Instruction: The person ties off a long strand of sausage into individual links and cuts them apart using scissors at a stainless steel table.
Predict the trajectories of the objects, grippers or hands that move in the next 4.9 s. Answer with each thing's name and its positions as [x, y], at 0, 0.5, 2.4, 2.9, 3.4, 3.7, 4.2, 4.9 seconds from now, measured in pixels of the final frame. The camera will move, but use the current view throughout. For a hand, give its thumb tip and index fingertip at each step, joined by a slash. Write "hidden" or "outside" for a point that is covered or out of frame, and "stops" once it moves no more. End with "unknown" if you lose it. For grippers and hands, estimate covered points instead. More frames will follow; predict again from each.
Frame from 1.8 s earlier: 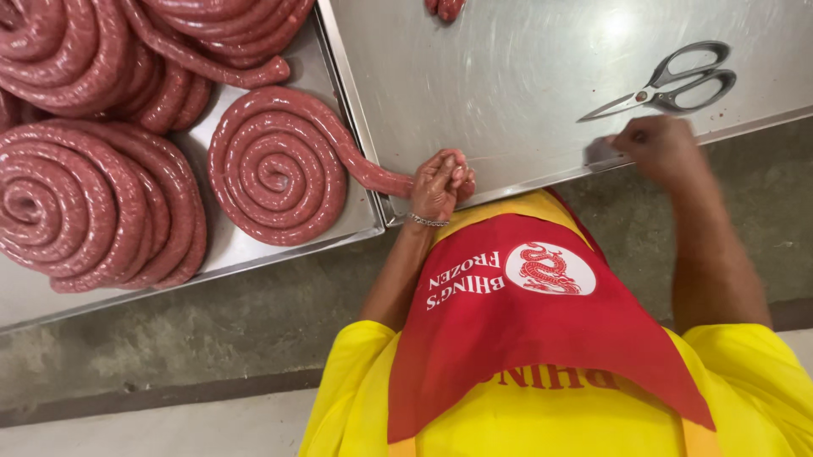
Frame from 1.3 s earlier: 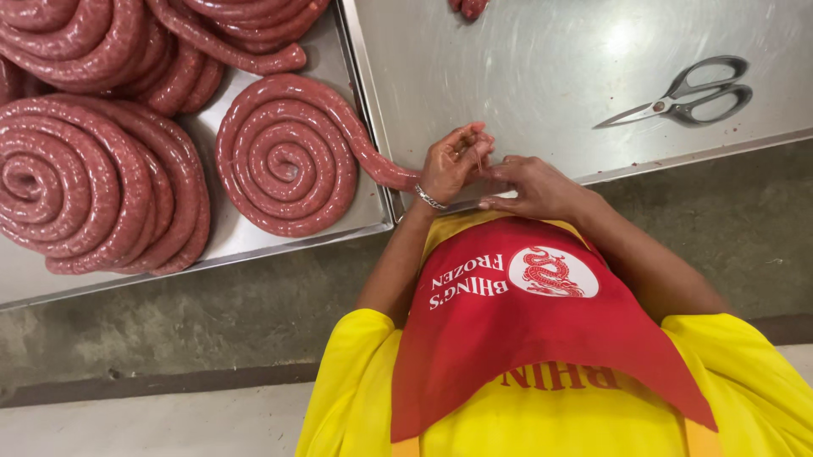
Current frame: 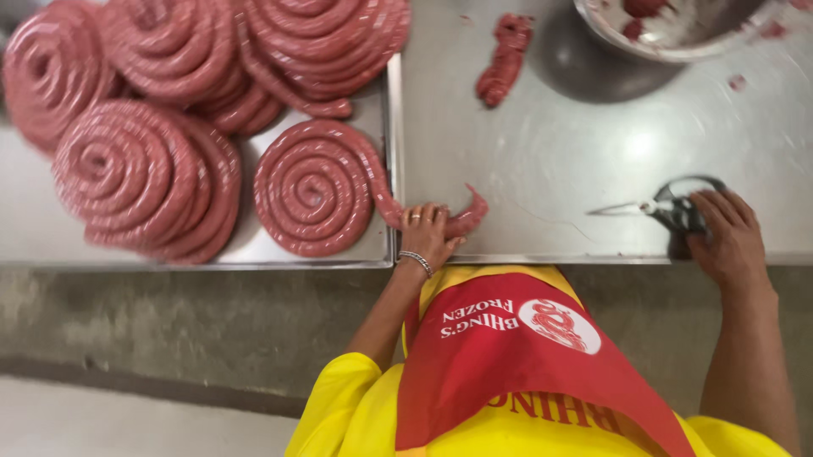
black-handled scissors: [663, 209] hidden hidden [565, 191] [515, 183] [517, 184] [593, 174] [801, 165]
long coiled sausage strand: [333, 190] [322, 195] [309, 187] [304, 193] [310, 188] [309, 189] [306, 186] [297, 188]
short piece of thin string: [572, 227] [572, 227] [492, 227] hidden hidden hidden [535, 229] hidden
left hand: [460, 240]/[446, 205] [468, 224]/[457, 213] [438, 167]/[445, 173] [437, 167]/[445, 169] [448, 166]/[455, 172] [453, 168]/[459, 173] [465, 175]/[473, 177] [495, 184]/[509, 184]
right hand: [699, 237]/[699, 203] [644, 198]/[678, 158] [702, 179]/[723, 171] [560, 230]/[603, 213] [520, 222]/[566, 204] [523, 220]/[567, 204] [597, 203]/[632, 206] [520, 215]/[504, 208]

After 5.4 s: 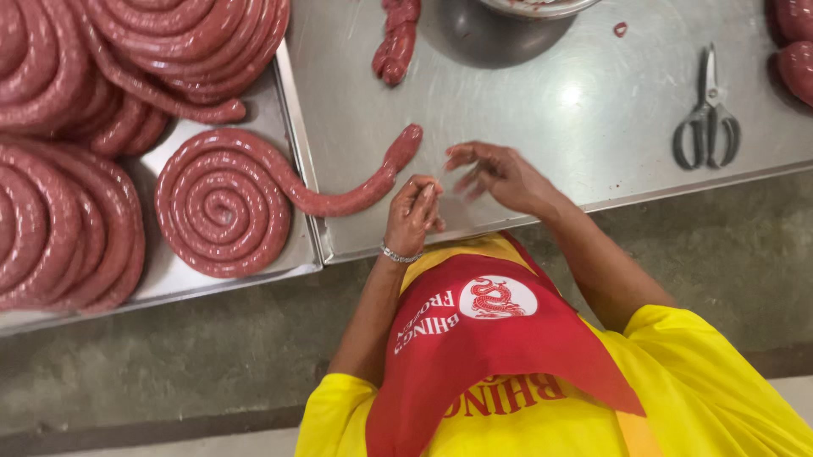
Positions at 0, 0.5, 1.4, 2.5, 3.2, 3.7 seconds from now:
long coiled sausage strand: [246, 201] [246, 201] [246, 201] [279, 179] [326, 171] [319, 195]
short piece of thin string: hidden [498, 208] [558, 170] [634, 146] stops
left hand: [435, 189]/[442, 189] [463, 192]/[468, 197] [298, 240]/[288, 234] [419, 237]/[401, 189] [457, 223]/[448, 201] [461, 231]/[438, 210]
right hand: [471, 177]/[447, 152] [504, 207]/[505, 211] [580, 110]/[587, 92] [527, 204]/[502, 190] [475, 203]/[478, 198] [508, 166]/[519, 157]

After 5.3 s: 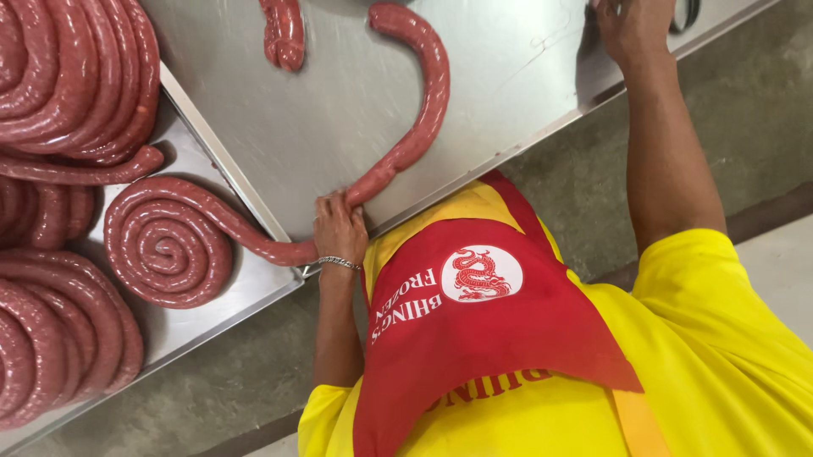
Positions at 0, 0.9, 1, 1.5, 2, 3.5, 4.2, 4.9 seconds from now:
long coiled sausage strand: [254, 241] [222, 230] [215, 237] [214, 232] [209, 236] [226, 209] [218, 206] [216, 209]
long thin white string: hidden hidden [642, 126] [564, 126] [484, 126] [418, 95] [442, 99] [511, 90]
left hand: [359, 204]/[347, 187] [422, 161]/[391, 141] [413, 155]/[388, 136] [326, 162]/[354, 154] [339, 152]/[359, 157] [364, 64]/[396, 77] [381, 91]/[408, 99] [400, 86]/[415, 111]
right hand: [605, 3]/outside [687, 33]/[716, 5] [667, 33]/outside [473, 91]/[469, 12] [392, 175]/[338, 186] [402, 120]/[412, 129] [469, 75]/[463, 79] [625, 81]/[611, 92]

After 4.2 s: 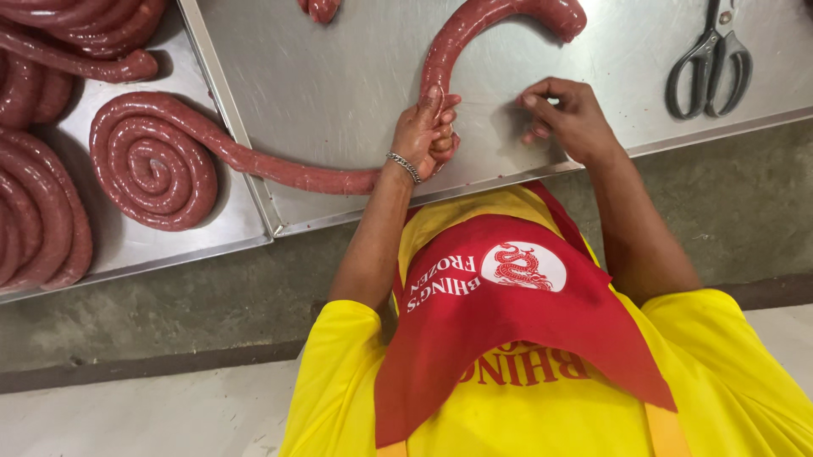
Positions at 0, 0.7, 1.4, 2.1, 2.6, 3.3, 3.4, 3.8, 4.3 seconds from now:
long thin white string: [493, 114] [567, 128] [622, 207] [647, 217] [643, 200] [637, 172] [606, 167] [567, 109] [641, 217]
left hand: [436, 88]/[458, 104] [453, 88]/[458, 117] [454, 102]/[458, 118] [447, 113]/[448, 125] [454, 132]/[459, 139] [454, 113]/[457, 125] [451, 116]/[455, 126] [448, 115]/[451, 127] [445, 113]/[447, 120]
right hand: [527, 100]/[519, 101] [687, 155]/[670, 161] [652, 230]/[654, 226] [673, 243]/[672, 245] [517, 38]/outside [664, 184]/[707, 153] [602, 155]/[640, 112] [677, 144]/[674, 156] [656, 233]/[643, 234]

